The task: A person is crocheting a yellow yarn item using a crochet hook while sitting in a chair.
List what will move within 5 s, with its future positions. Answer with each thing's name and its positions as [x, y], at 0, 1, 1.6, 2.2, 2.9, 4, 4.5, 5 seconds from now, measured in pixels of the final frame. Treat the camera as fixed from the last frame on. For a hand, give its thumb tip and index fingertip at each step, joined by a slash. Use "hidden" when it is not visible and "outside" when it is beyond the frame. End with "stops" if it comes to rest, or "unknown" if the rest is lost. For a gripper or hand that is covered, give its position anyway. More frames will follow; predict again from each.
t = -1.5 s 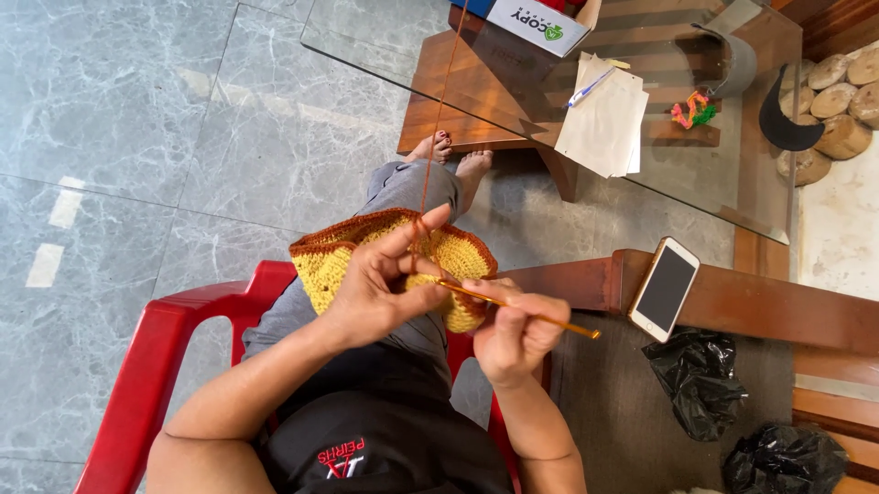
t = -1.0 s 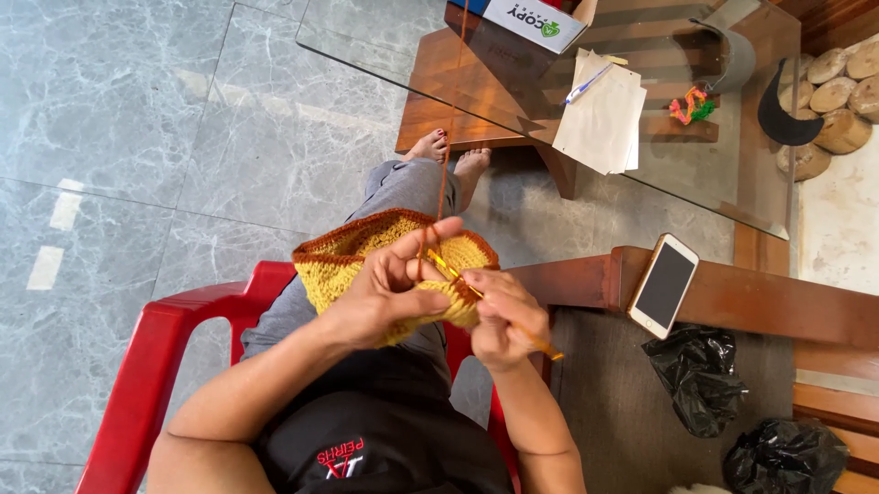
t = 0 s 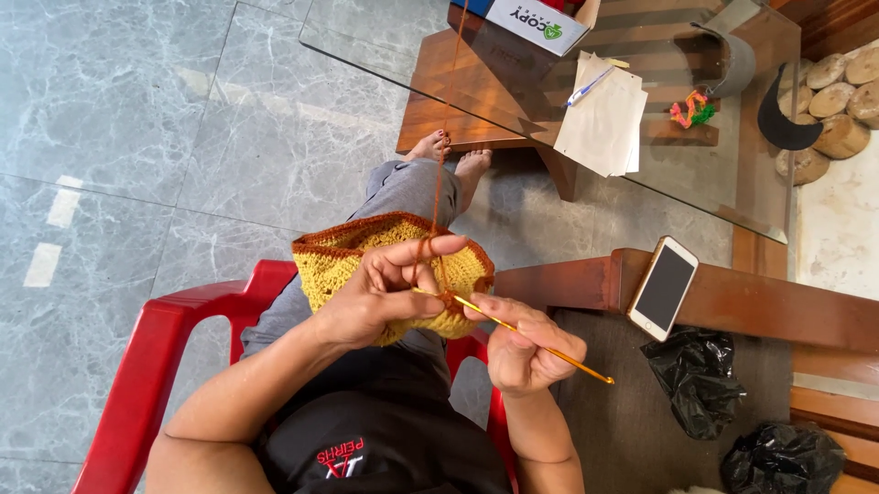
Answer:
yellow crocheted piece with rust-orange trim: [393, 272] [386, 266] [411, 282] [400, 271] [397, 277] [395, 279] [401, 281] [408, 295]
gold crochet hook: [532, 339] [522, 282] [503, 268] [521, 298] [515, 271] [523, 292] [512, 270] [509, 280]
left hand: [442, 306]/[459, 240] [458, 306]/[461, 237] [388, 239]/[383, 230] [448, 301]/[414, 181] [434, 287]/[430, 209] [428, 279]/[429, 241] [430, 275]/[438, 258] [392, 293]/[395, 227]
right hand: [526, 341]/[522, 331] [528, 284]/[526, 279] [509, 264]/[505, 266] [511, 287]/[510, 285] [514, 271]/[519, 273] [520, 289]/[527, 293] [509, 268]/[515, 266] [501, 284]/[509, 278]

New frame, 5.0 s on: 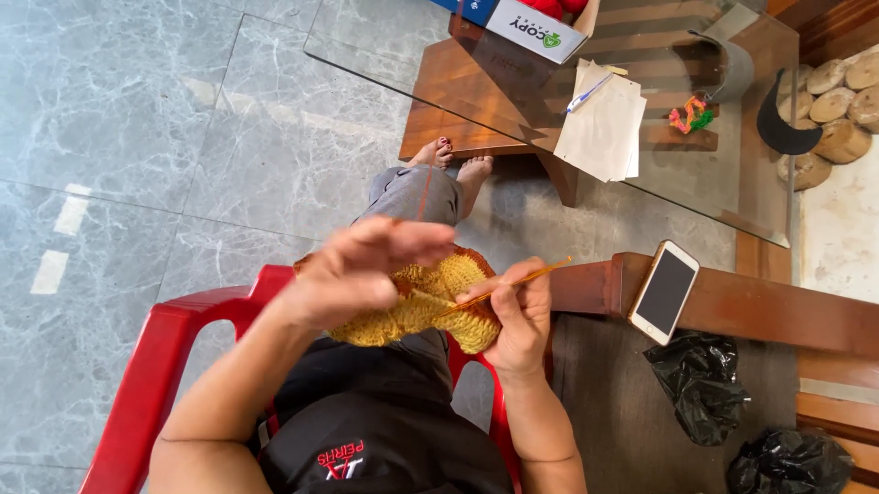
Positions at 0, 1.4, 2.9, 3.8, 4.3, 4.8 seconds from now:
yellow crocheted piece with rust-orange trim: [409, 299] [395, 281] [395, 303] [388, 233] [390, 319] [473, 242]
gold crochet hook: [508, 284] [502, 307] [518, 303] [558, 239] [492, 352] [659, 195]
left hand: [393, 296]/[395, 231] [450, 293]/[439, 225] [433, 314]/[444, 274] [410, 263]/[402, 240] [447, 351]/[429, 351] [436, 243]/[423, 253]
right hand: [501, 288]/[509, 282] [485, 295]/[493, 297] [523, 302]/[525, 300] [502, 233]/[478, 220] [469, 362]/[461, 333] [573, 205]/[548, 210]

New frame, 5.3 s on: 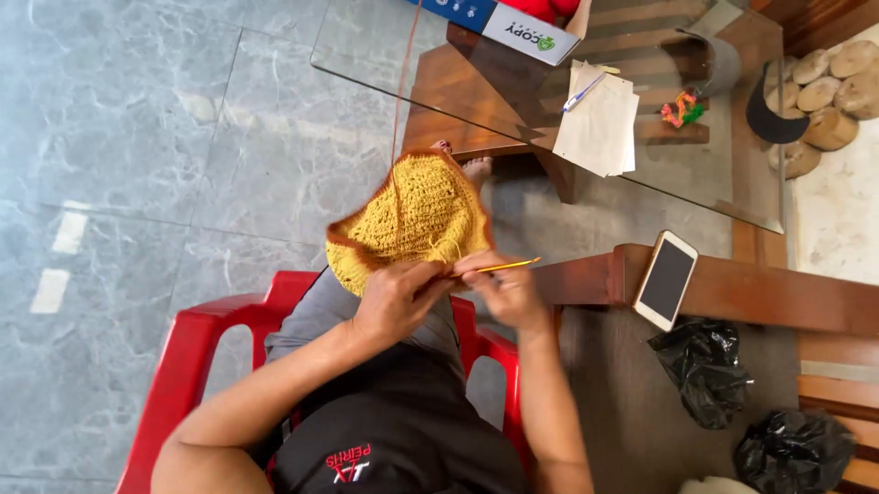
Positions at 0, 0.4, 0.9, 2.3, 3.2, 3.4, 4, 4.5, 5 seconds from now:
yellow crocheted piece with rust-orange trim: [409, 224] [405, 232] [411, 245] [400, 251] [406, 248] stops
gold crochet hook: [494, 268] [497, 283] [505, 284] [506, 276] [511, 316] [468, 325] [515, 306] [507, 290] [498, 324]
left hand: [450, 282]/[447, 276] [407, 279]/[392, 280] [424, 274]/[401, 296] [451, 302]/[450, 249] [443, 294]/[444, 251] [442, 288]/[437, 242] [441, 291]/[437, 266] [424, 263]/[427, 248] [462, 301]/[409, 202]
right hand: [465, 272]/[457, 270] [470, 290]/[459, 292] [488, 280]/[481, 274] [506, 275]/[491, 280] [483, 305]/[471, 295] [455, 296]/[448, 293] [511, 306]/[494, 299] [498, 289]/[490, 285] [466, 303]/[467, 298]

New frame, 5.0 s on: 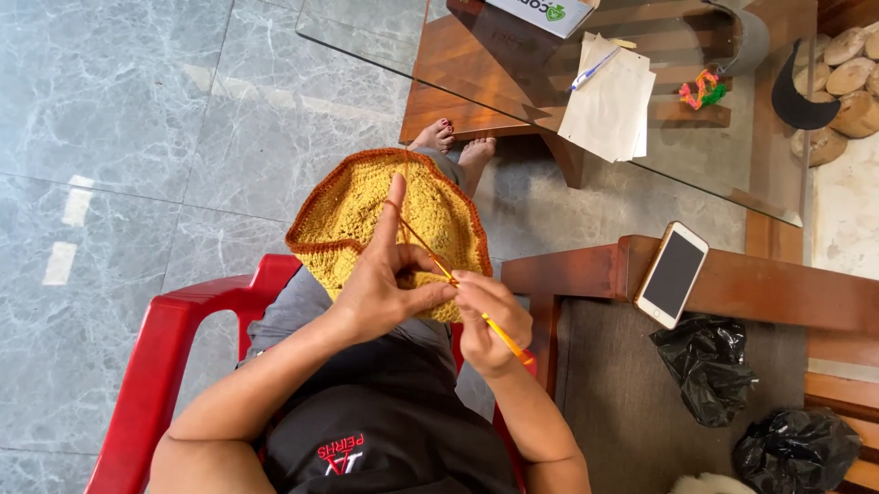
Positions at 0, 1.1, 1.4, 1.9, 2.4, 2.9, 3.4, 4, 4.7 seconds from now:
yellow crocheted piece with rust-orange trim: [391, 231] [389, 240] [391, 236] [389, 236] [386, 243] [391, 244] stops
gold crochet hook: [488, 318] [512, 297] [486, 294] [504, 314] [512, 318] [496, 302] [510, 280] [502, 329] [513, 294]
left hand: [450, 292]/[396, 184] [445, 298]/[424, 196] [443, 290]/[396, 195] [434, 300]/[424, 189] [428, 306]/[442, 213] [452, 312]/[442, 212] [439, 295]/[442, 225] [439, 295]/[435, 229] [444, 290]/[446, 241]
right hand: [455, 295]/[456, 289] [501, 291]/[493, 291] [476, 290]/[462, 274] [505, 318]/[492, 305] [522, 319]/[504, 310] [493, 298]/[486, 290] [527, 279]/[512, 280] [481, 308]/[463, 298] [527, 299]/[515, 296]

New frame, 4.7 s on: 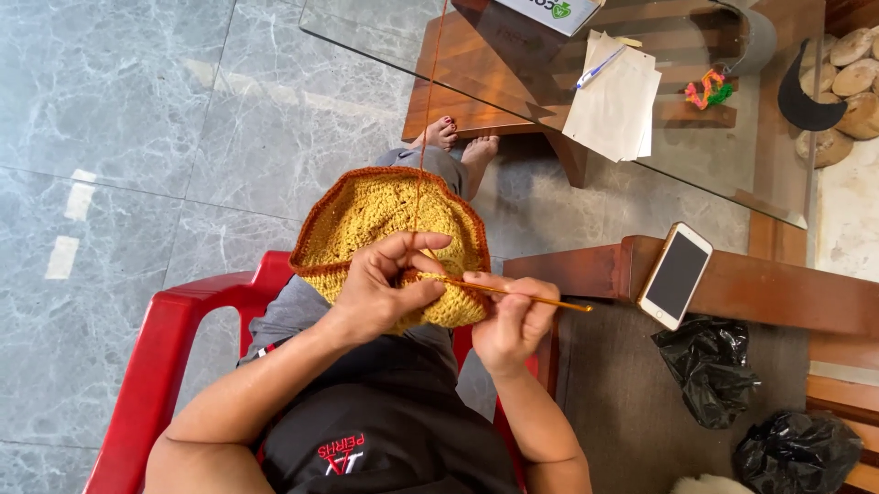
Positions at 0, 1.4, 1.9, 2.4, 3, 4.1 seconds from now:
yellow crocheted piece with rust-orange trim: [393, 247] [397, 246] [410, 254] [398, 246] [387, 245] [391, 259]
gold crochet hook: [515, 294] [511, 292] [523, 295] [485, 322] [528, 321] [510, 286]
left hand: [445, 289]/[448, 239] [455, 301]/[455, 227] [393, 248]/[396, 262] [472, 303]/[425, 184] [424, 309]/[453, 231] [434, 296]/[446, 237]
right hand: [529, 299]/[517, 295] [516, 297]/[506, 291] [538, 298]/[525, 295] [467, 299]/[470, 295] [536, 328]/[520, 322] [515, 286]/[506, 282]

